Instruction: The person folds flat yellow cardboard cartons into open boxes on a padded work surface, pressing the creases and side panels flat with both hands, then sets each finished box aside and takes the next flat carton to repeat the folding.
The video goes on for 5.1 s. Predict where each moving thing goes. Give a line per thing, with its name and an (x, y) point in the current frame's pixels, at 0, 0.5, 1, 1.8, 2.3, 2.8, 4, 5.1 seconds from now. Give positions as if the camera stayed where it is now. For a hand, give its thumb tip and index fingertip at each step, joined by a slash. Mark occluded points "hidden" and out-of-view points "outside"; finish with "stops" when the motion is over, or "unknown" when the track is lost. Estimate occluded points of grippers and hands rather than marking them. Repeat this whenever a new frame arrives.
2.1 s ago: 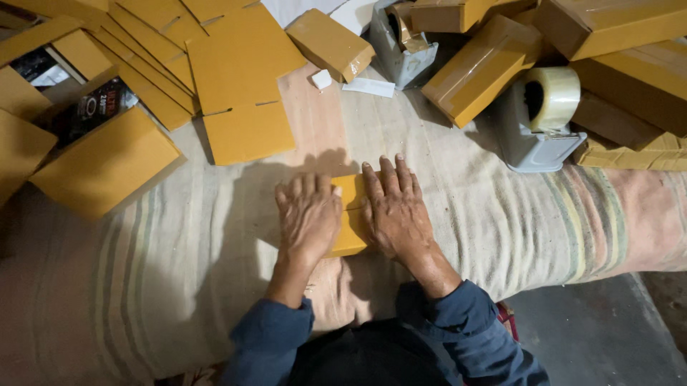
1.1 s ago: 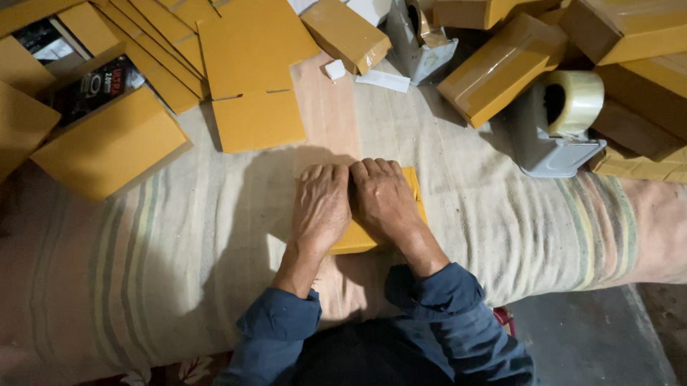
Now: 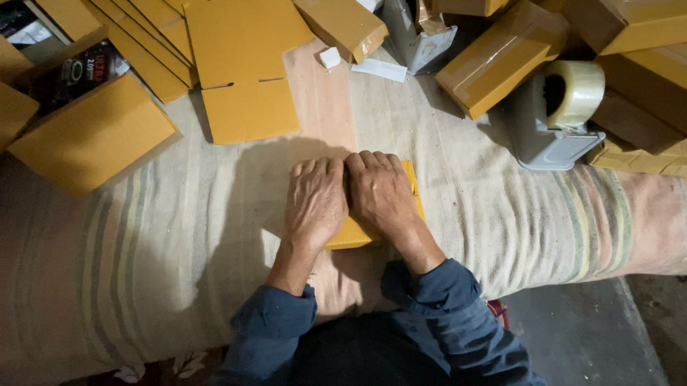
left hand: (338, 176)/(336, 172) (337, 177)/(337, 170) (342, 177)/(337, 170) (341, 170)/(327, 173) (356, 187)/(338, 150) (354, 248)/(339, 182) (357, 243)/(351, 173) (361, 241)/(337, 180)
right hand: (349, 175)/(352, 169) (352, 176)/(355, 169) (351, 174)/(357, 169) (352, 171)/(373, 165) (345, 251)/(359, 163) (382, 248)/(356, 166) (362, 245)/(358, 159) (370, 252)/(358, 164)

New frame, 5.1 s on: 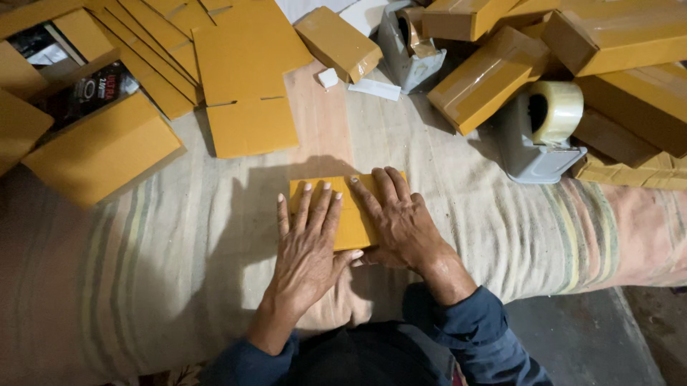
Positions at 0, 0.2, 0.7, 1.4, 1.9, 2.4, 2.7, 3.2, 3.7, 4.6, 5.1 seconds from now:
left hand: (357, 252)/(334, 193) (357, 254)/(338, 194) (352, 255)/(345, 189) (354, 258)/(346, 193) (363, 237)/(339, 188) (360, 239)/(333, 193) (363, 240)/(337, 193) (356, 224)/(338, 186) (343, 203)/(329, 172) (339, 199)/(336, 174) (341, 193)/(330, 175)
right hand: (367, 263)/(355, 177) (371, 260)/(353, 177) (357, 261)/(354, 173) (357, 260)/(356, 173) (358, 261)/(358, 174) (362, 260)/(368, 172) (362, 261)/(376, 177) (366, 262)/(376, 177) (363, 261)/(375, 178) (361, 197)/(355, 170) (357, 175)/(373, 181)

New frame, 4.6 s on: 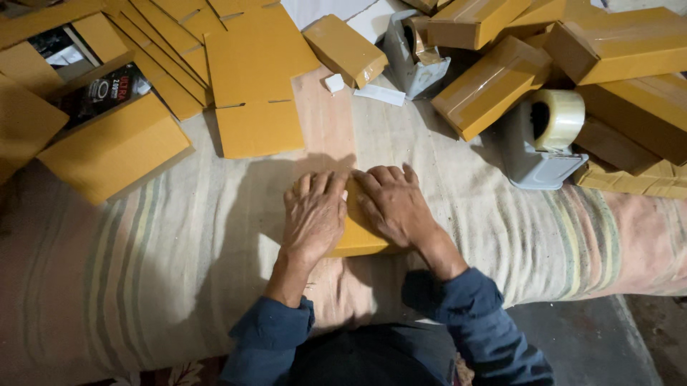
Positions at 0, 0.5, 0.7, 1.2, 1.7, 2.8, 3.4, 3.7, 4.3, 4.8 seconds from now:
left hand: (343, 201)/(340, 176) (345, 196)/(335, 177) (348, 196)/(332, 183) (342, 195)/(332, 182) (342, 196)/(335, 175) (360, 190)/(358, 179) (328, 188)/(318, 188) (356, 190)/(350, 181) (342, 203)/(330, 174) (360, 246)/(340, 197)
right hand: (364, 200)/(359, 173) (361, 178)/(377, 185) (372, 178)/(382, 181) (363, 214)/(373, 176) (352, 203)/(359, 171) (365, 195)/(373, 170) stops

